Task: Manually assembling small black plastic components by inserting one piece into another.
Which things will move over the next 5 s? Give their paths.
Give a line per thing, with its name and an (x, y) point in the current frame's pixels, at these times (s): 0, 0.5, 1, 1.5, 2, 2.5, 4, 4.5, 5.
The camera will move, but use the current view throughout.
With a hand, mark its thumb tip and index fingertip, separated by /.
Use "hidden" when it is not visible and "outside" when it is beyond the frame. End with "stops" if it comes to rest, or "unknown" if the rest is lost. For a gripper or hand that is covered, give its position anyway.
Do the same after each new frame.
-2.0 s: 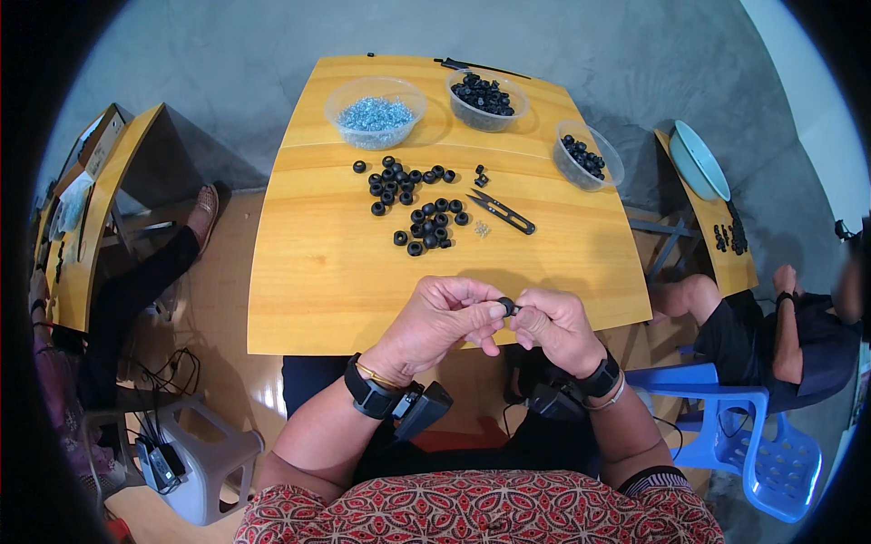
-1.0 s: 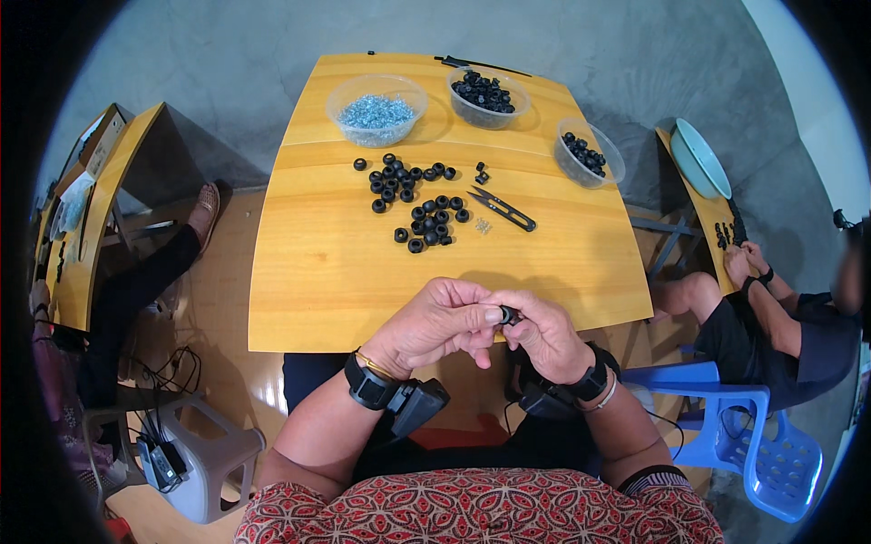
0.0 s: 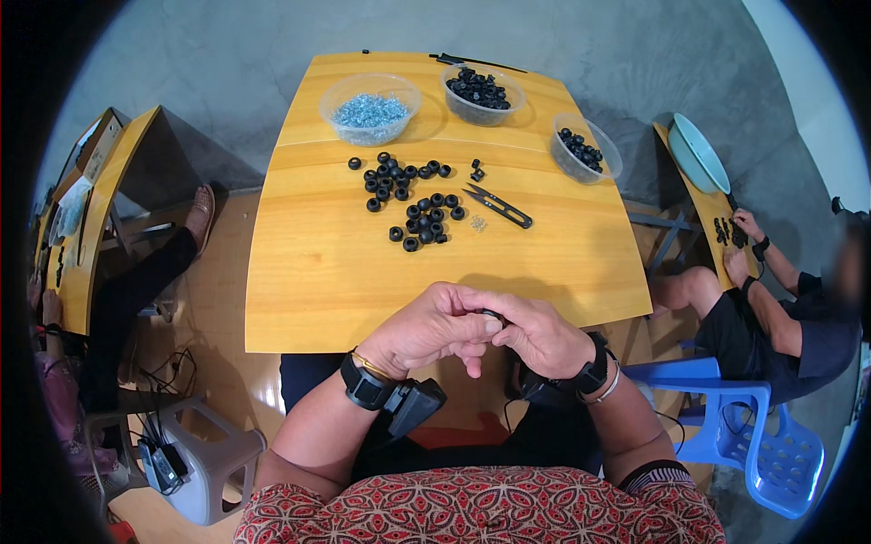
round black plastic shell: (490, 316) (516, 308) (536, 380) (548, 401) (559, 354) (556, 390) (601, 466) (585, 436) (601, 410)
small black plastic plunger: (519, 319) (523, 320) (540, 395) (554, 415) (558, 371) hidden hidden hidden hidden
left hand: (494, 324)/(508, 324) (489, 344)/(502, 311) (575, 438)/(582, 352) (594, 429)/(597, 376) (546, 370)/(544, 348) (558, 397)/(560, 412) (630, 496)/(655, 434) (624, 462)/(629, 404) (575, 393)/(570, 392)
right hand: (490, 340)/(469, 298) (507, 333)/(507, 298) (518, 404)/(521, 370) (525, 415)/(529, 391) (534, 372)/(557, 336) (529, 415)/(554, 375) (558, 501)/(573, 460) (555, 471)/(574, 429) (584, 446)/(587, 387)

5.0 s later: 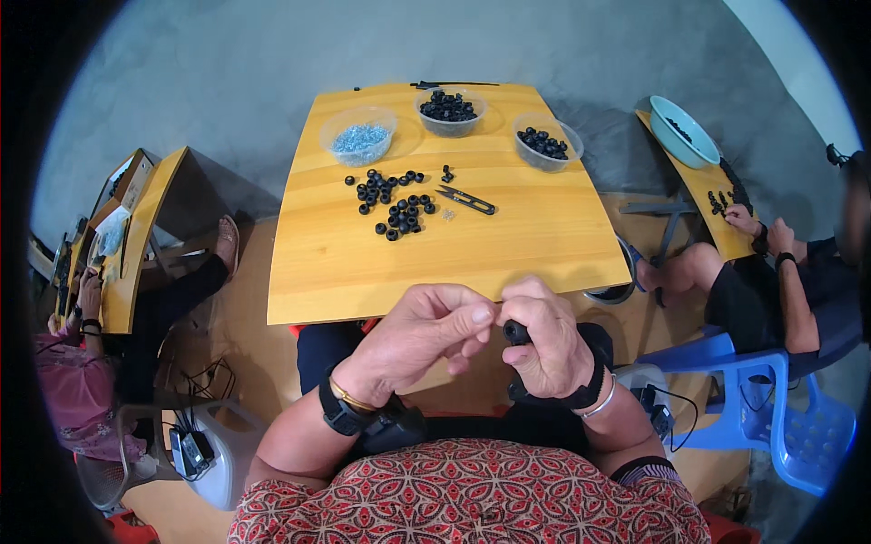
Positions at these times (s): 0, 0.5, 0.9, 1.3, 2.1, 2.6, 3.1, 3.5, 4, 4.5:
round black plastic shell: (514, 330) (503, 306) (497, 318) (498, 324) (487, 317) (487, 319) (488, 320) (480, 334) (486, 328) (481, 339)
small black plastic plunger: hidden hidden (514, 320) (512, 331) (508, 324) (503, 327) (499, 328) (492, 342) stops
left hand: (483, 312)/(494, 322) (488, 304)/(501, 313) (480, 318)/(493, 319) (483, 328)/(495, 325) (468, 316)/(485, 320) (474, 323)/(488, 317) (478, 328)/(490, 322) (474, 345)/(483, 340) (479, 342)/(496, 327) (480, 350)/(496, 346)
right hand: (499, 362)/(500, 312) (506, 320)/(507, 306) (502, 332)/(513, 323) (502, 348)/(511, 339) (500, 342)/(512, 332) (499, 343)/(514, 336) (493, 345)/(508, 339) (488, 359)/(505, 352) (491, 356)/(504, 343) (494, 357)/(513, 345)

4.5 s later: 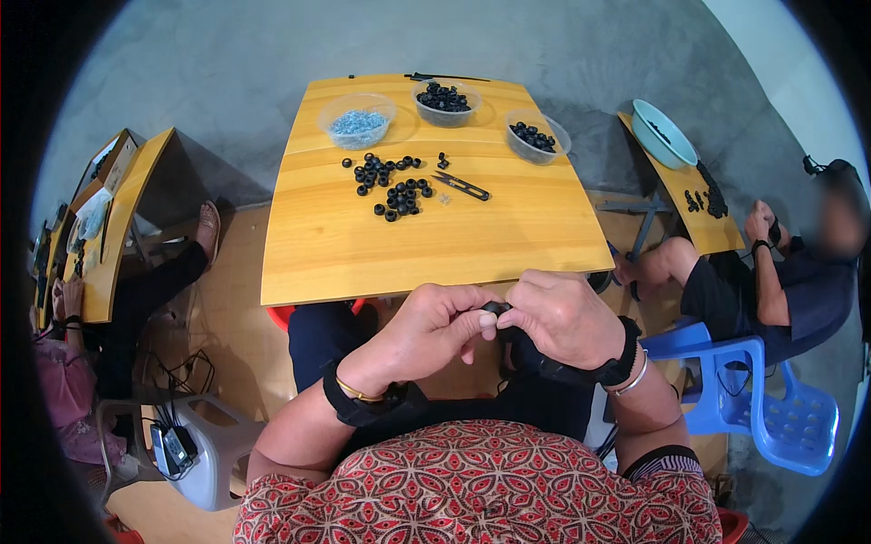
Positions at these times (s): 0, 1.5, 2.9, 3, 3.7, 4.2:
round black plastic shell: (491, 309) (492, 306) (484, 297) stops
left hand: (491, 319)/(503, 316) (479, 303)/(498, 299) (471, 304)/(483, 285) (472, 302)/(484, 284) (475, 304)/(480, 283) (477, 305)/(482, 291)
right hand: (504, 325)/(522, 313) (509, 315)/(516, 303) (515, 309)/(516, 303) (515, 309)/(515, 303) (511, 307)/(511, 302) (505, 314)/(509, 308)

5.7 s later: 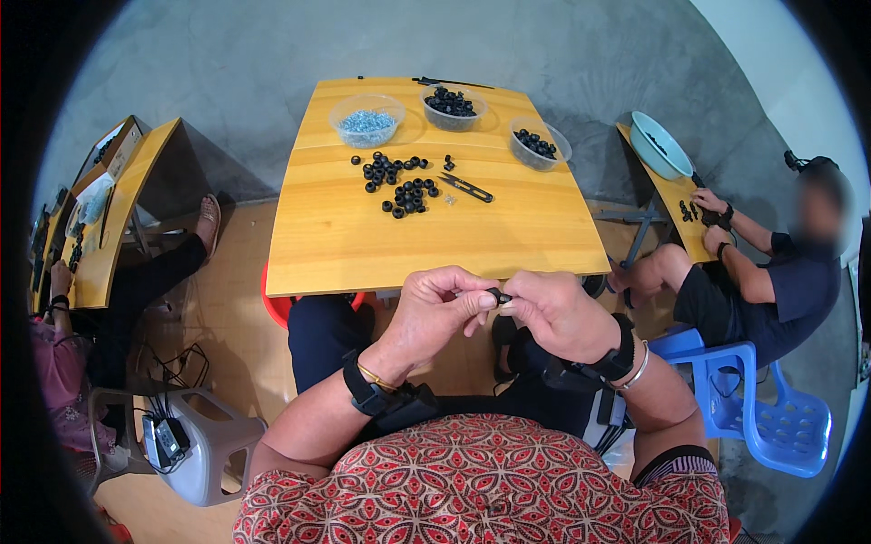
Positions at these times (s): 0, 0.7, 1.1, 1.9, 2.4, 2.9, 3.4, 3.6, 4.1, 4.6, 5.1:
round black plastic shell: (494, 295) (488, 293) (487, 290) (494, 286) (489, 281) (481, 280) (485, 292) (483, 291) (480, 289) (478, 288) (473, 290)
left hand: (485, 300)/(491, 292) (475, 282)/(485, 295) (478, 277)/(483, 293) (486, 289)/(496, 272) (481, 289)/(488, 275) (482, 295)/(482, 275) (481, 307)/(487, 283) (477, 306)/(483, 282) (474, 301)/(481, 281) (469, 292)/(476, 276) (471, 289)/(443, 229)
right hand: (508, 313)/(517, 308) (508, 303)/(509, 294) (500, 301)/(503, 293) (502, 304)/(506, 292) (502, 297)/(505, 288) (497, 301)/(501, 280) (484, 316)/(477, 271) (481, 312)/(475, 267) (479, 303)/(467, 266) (476, 306)/(461, 265) (470, 312)/(454, 273)

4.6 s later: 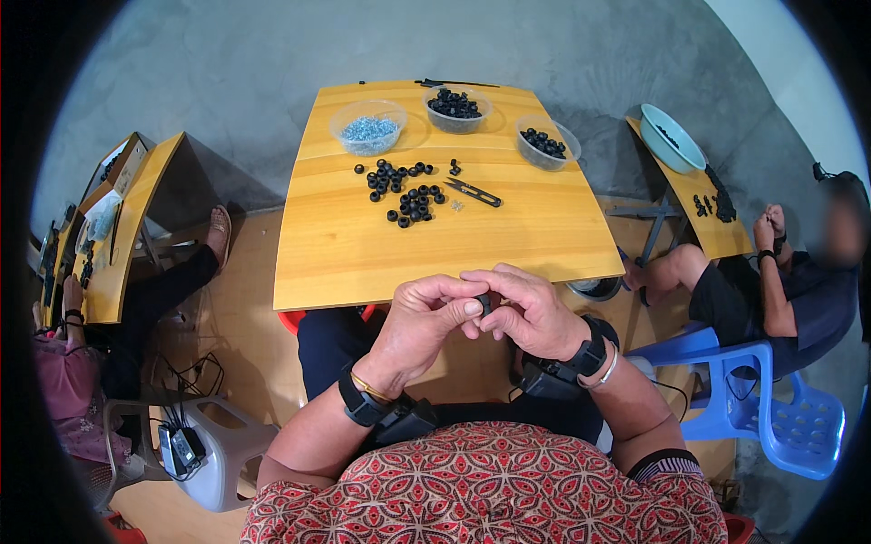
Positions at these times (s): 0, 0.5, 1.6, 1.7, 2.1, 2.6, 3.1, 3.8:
round black plastic shell: (483, 303) (478, 305) (474, 306) (474, 307) (481, 303) (487, 318) (496, 324) (509, 301)
left hand: (473, 307)/(480, 291) (475, 306)/(447, 241) (475, 310)/(482, 275) (475, 309)/(481, 275) (476, 307)/(480, 268) (527, 393)/(502, 246) (542, 372)/(531, 285) (487, 291)/(495, 310)
right hand: (481, 322)/(465, 280) (474, 328)/(457, 289) (468, 330)/(462, 296) (466, 331)/(460, 297) (468, 323)/(468, 295) (469, 351)/(474, 309) (482, 337)/(481, 317) (514, 321)/(493, 291)

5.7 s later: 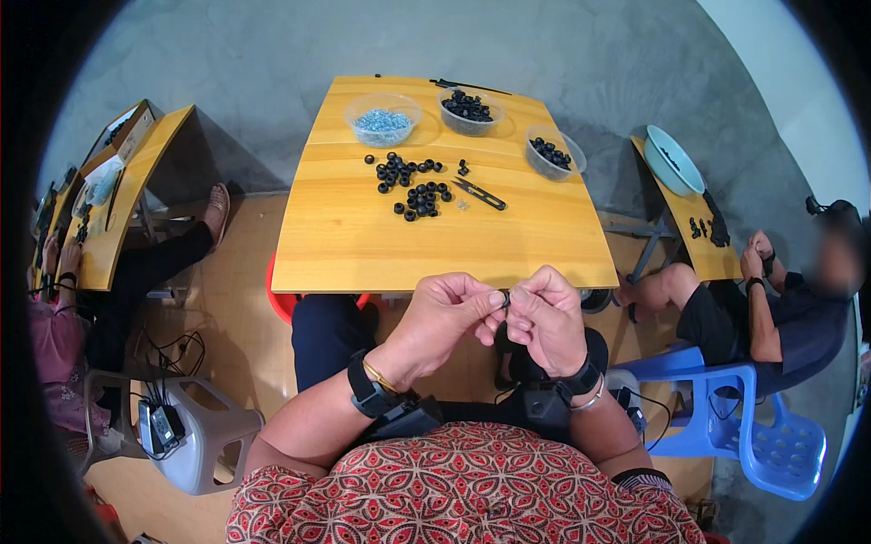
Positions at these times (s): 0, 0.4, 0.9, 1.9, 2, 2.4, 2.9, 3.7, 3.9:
round black plastic shell: (504, 298) (501, 296) (499, 298) (504, 304) (503, 305) (492, 308) (511, 306) (511, 336) (512, 323)
left hand: (492, 297)/(497, 304) (492, 299)/(495, 302) (489, 294)/(497, 300) (497, 304)/(508, 322) (499, 307)/(510, 323) (488, 310)/(498, 319) (494, 343)/(497, 298) (547, 376)/(548, 319) (542, 363)/(547, 303)
right hand: (516, 292)/(525, 299) (518, 291)/(526, 300) (512, 303)/(514, 305) (508, 322)/(493, 296) (504, 324)/(492, 295) (488, 330)/(475, 288) (498, 333)/(495, 300) (489, 356)/(496, 333) (493, 343)/(503, 317)

